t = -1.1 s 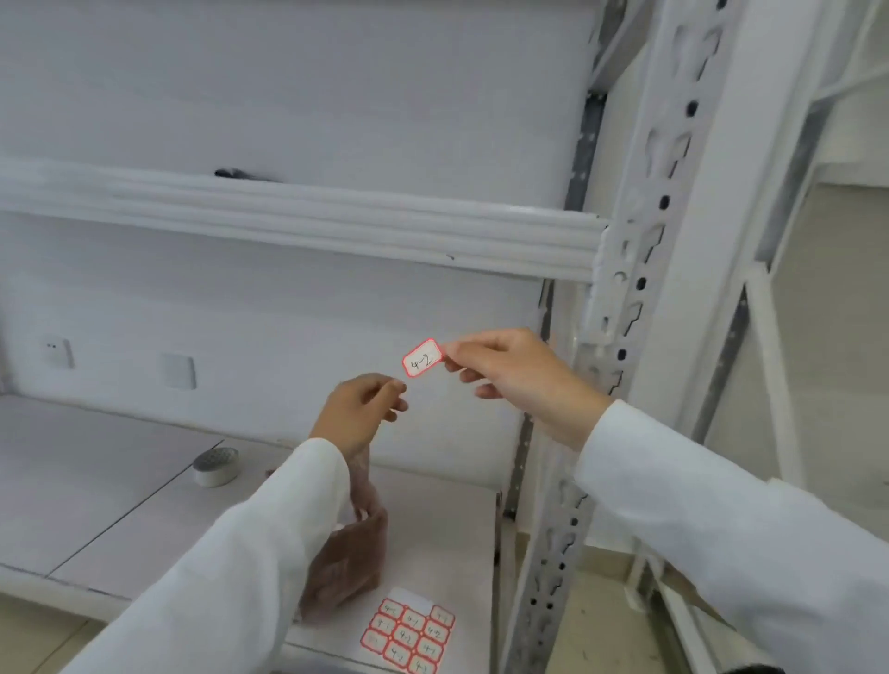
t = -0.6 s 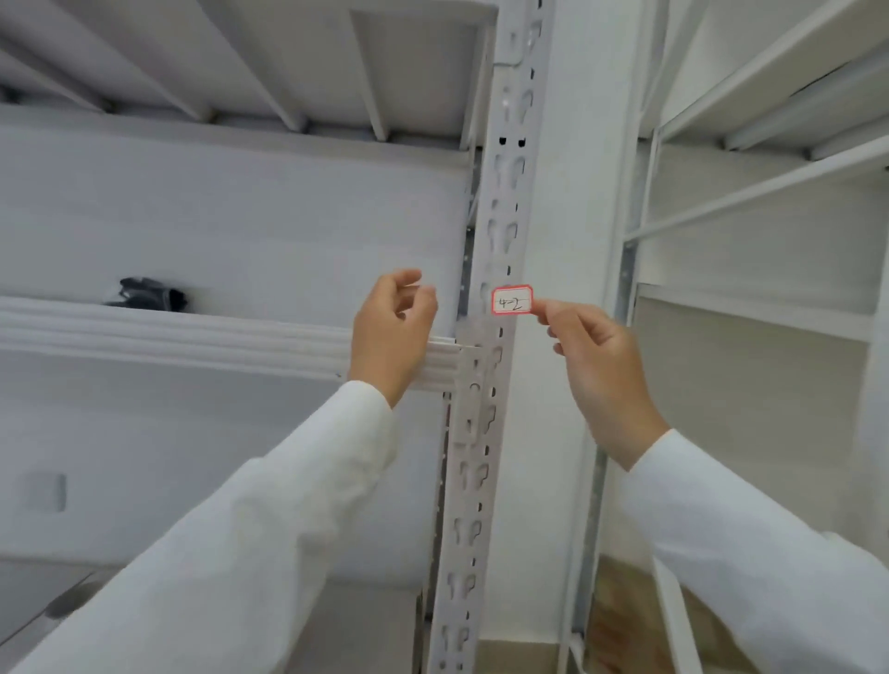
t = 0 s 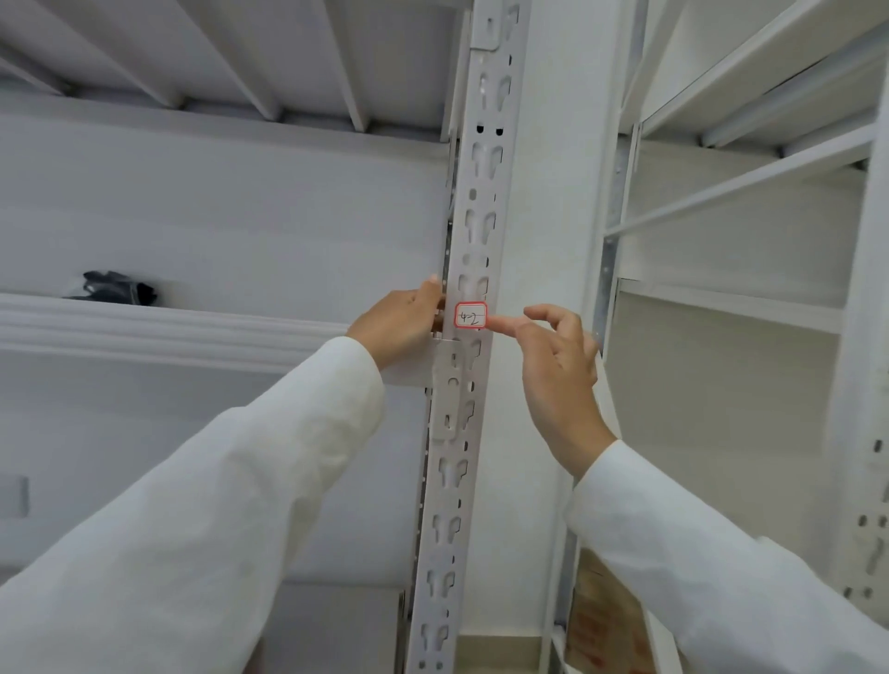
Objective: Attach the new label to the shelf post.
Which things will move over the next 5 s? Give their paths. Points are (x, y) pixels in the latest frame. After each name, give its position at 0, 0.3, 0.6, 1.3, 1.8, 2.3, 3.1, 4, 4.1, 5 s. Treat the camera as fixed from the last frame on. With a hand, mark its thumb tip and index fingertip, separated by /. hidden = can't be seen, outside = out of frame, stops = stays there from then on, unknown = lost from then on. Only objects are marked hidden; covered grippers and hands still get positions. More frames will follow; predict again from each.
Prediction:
left hand: (437, 273)/(463, 309) (454, 281)/(461, 317) (457, 290)/(467, 322) (455, 306)/(462, 324) (454, 308)/(458, 325) (442, 311)/(449, 338) (461, 320)/(461, 319) (469, 301)/(455, 325) (465, 306)/(454, 326) (450, 294)/(459, 328)
right hand: (522, 320)/(477, 324) (514, 323)/(472, 328) (508, 326)/(469, 328) (511, 333)/(471, 322) (515, 335)/(470, 320) (501, 333)/(489, 327) (471, 327)/(459, 315) (460, 301)/(470, 333) (464, 305)/(473, 334) (451, 328)/(463, 329)

